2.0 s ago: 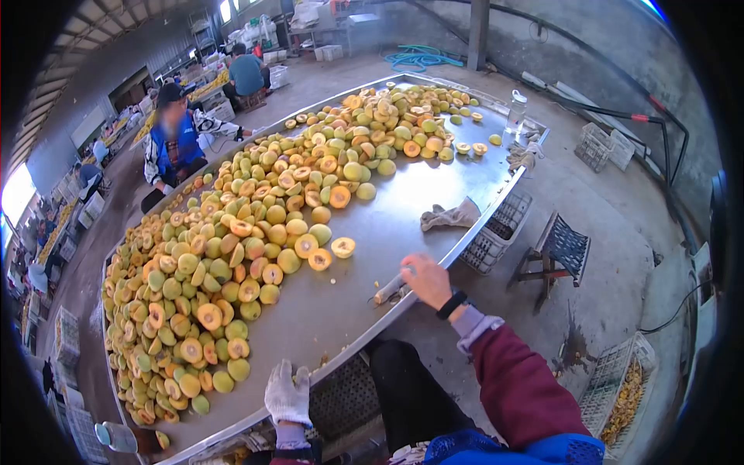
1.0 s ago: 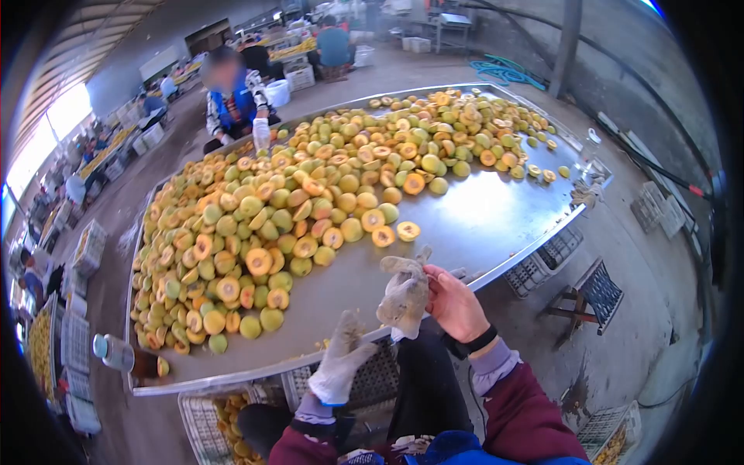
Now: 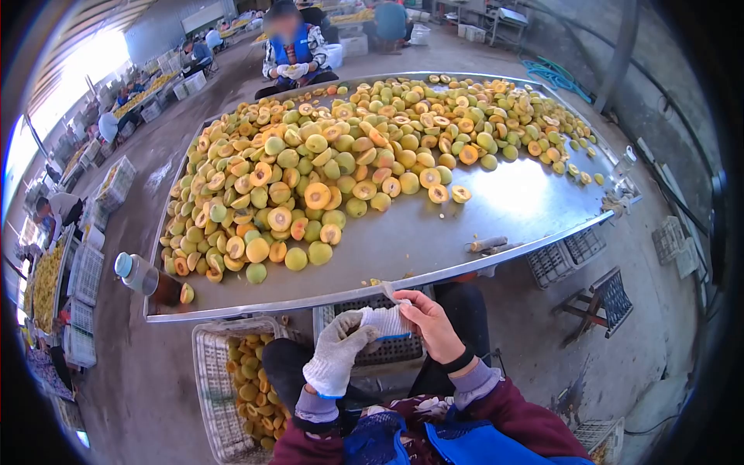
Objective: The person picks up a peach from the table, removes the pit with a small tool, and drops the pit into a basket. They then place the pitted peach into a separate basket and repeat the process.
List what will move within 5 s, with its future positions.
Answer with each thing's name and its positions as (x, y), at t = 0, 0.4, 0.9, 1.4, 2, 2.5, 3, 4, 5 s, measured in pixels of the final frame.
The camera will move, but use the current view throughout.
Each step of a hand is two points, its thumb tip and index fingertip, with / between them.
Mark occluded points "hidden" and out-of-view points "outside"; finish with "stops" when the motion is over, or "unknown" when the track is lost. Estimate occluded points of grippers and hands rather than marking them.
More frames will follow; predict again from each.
grey knit work glove: (387, 319) (363, 322) (352, 344) (346, 353) hidden hidden hidden hidden hidden
left hand: (370, 329)/(371, 318) (375, 342)/(376, 322) (366, 346)/(371, 328) (355, 331)/(354, 327) (374, 345)/(376, 334) (384, 340)/(383, 321) (407, 365)/(401, 357) (404, 383)/(404, 366) unknown
right hand: (400, 309)/(391, 297) (381, 320)/(379, 302) (371, 334)/(371, 324) (376, 336)/(375, 321) (356, 338)/(354, 331) (321, 356)/(310, 357) (330, 293)/(290, 326) (330, 274)/(294, 282) unknown

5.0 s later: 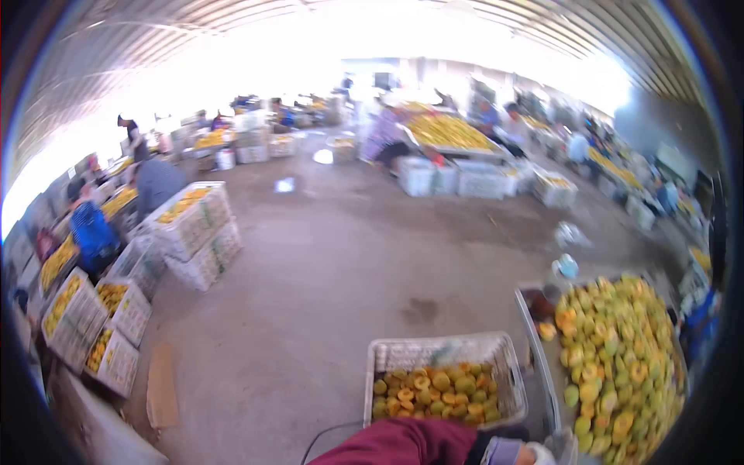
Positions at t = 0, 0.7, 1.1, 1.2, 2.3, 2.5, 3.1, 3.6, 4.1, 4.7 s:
orange peach half: hidden hidden hidden hidden hidden hidden hidden (624, 430) (624, 430) (602, 437)

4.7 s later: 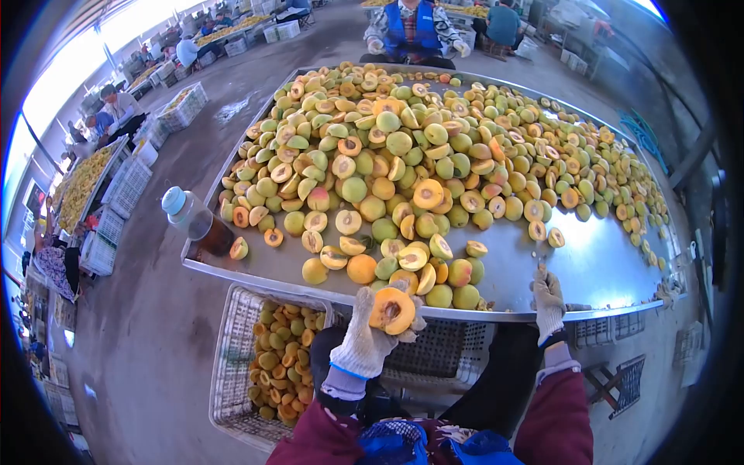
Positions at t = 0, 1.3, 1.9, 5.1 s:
small pitting tool: (542, 273) (336, 387) (400, 417) hidden
orange peach half: (392, 310) (309, 379) (387, 413) hidden
left hand: (359, 288)/(404, 288) (295, 360)/(325, 334) (356, 379)/(388, 361) unknown
right hand: (536, 275)/(533, 284) (352, 397)/(357, 364) (397, 413)/(408, 390) unknown

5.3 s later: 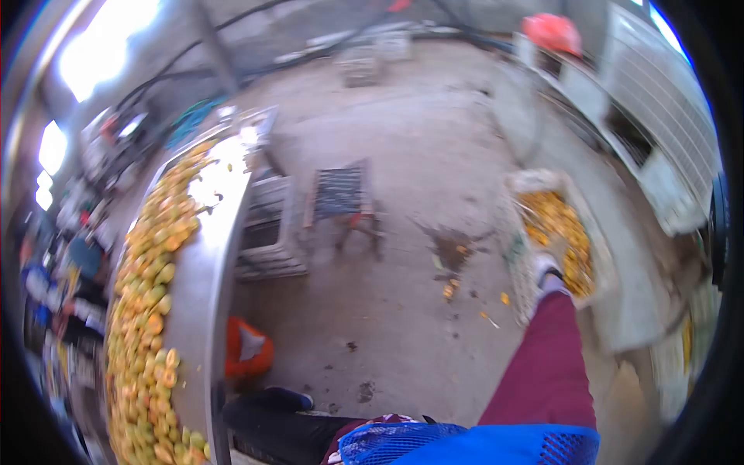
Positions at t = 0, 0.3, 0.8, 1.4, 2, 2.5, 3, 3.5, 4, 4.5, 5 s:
knotted rope: (539, 223) (489, 231) (354, 249) (194, 265) (56, 258) (120, 356) stops
right hand: (533, 241)/(545, 239) (527, 239)/(527, 239) (501, 148)/(493, 143) (230, 122)/(223, 133) unknown

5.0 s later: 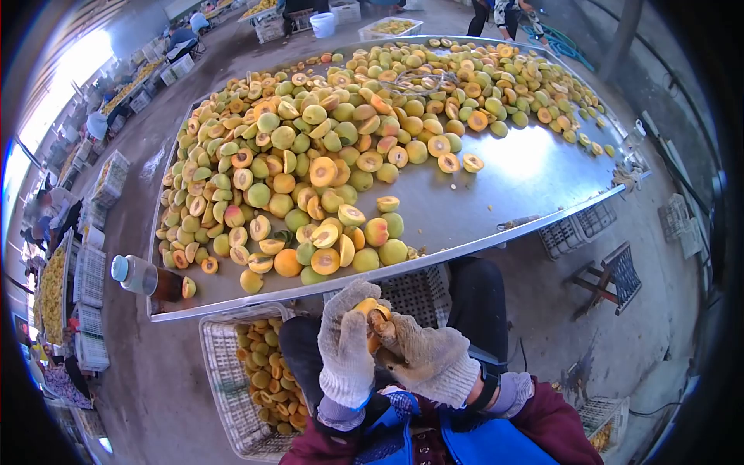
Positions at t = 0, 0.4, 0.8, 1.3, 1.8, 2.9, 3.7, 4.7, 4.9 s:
small pitting tool: (382, 327) (395, 345) (408, 341) (405, 337) (403, 340) (408, 335) (406, 335) (409, 310) (405, 313)
orange peach half: (371, 316) (375, 322) (382, 320) (386, 315) (388, 314) (408, 316) (409, 316) (277, 326) hidden
left hand: (355, 317)/(363, 292) (383, 316)/(383, 295) (401, 312)/(392, 285) (404, 313)/(400, 289) (404, 309)/(405, 298) (408, 303)/(410, 293) (401, 300)/(410, 295) (270, 316)/(266, 305) (325, 327)/(320, 317)
right hand: (381, 354)/(394, 329) (383, 369)/(383, 347) (390, 363)/(391, 363) (398, 356)/(391, 357) (400, 358)/(391, 366) (419, 354)/(398, 368) (419, 353)/(398, 364) (396, 330)/(398, 325) (395, 333)/(398, 328)

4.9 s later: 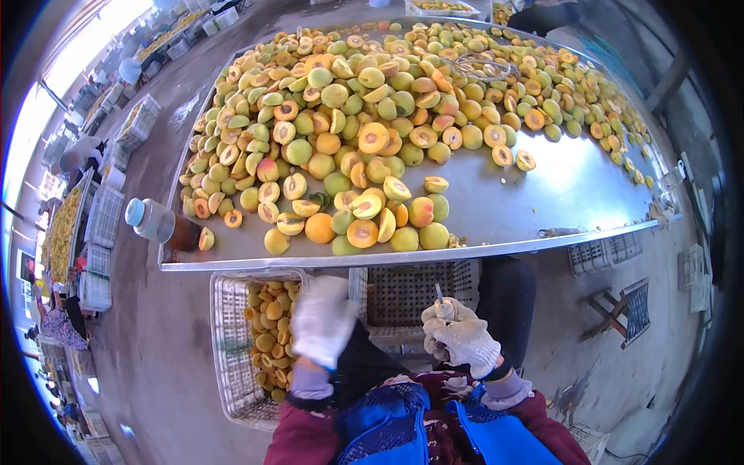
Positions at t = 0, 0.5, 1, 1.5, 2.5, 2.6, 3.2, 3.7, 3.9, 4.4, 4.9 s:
small pitting tool: (442, 305) (455, 315) (441, 321) (456, 292) (418, 330) (417, 330) (430, 344) (444, 358) (423, 356) (415, 328) (425, 312)
pale yellow peach half: (366, 206) (366, 206) (366, 206) (390, 221) (404, 311) (407, 315) (432, 317) (460, 336) (434, 323) hidden hidden
yellow-orange peach half: (362, 234) (362, 234) (362, 234) (362, 234) (362, 234) (362, 234) (362, 234) (362, 234) (362, 234) (362, 234) (406, 269)
peach pit with flesh: hidden hidden hidden hidden hidden hidden hidden hidden (417, 342) (407, 316) (416, 302)
left hand: (353, 305)/(349, 293) (432, 361)/(432, 360) (385, 224)/(369, 197) (394, 242)/(390, 209) (374, 297)/(396, 267) (377, 302)/(390, 271) (422, 312)/(427, 288) (440, 318)/(464, 313) (408, 286)/(445, 293) (349, 254)/(336, 239) (409, 274)/(409, 246)
right hand: (428, 325)/(432, 319) (442, 337)/(441, 320) (427, 344)/(424, 317) (439, 315)/(437, 292) (405, 354)/(423, 323) (405, 354)/(423, 328) (414, 368)/(406, 369) (449, 384)/(429, 382) (431, 388)/(410, 387) (412, 348)/(415, 345) (418, 330)/(431, 323)

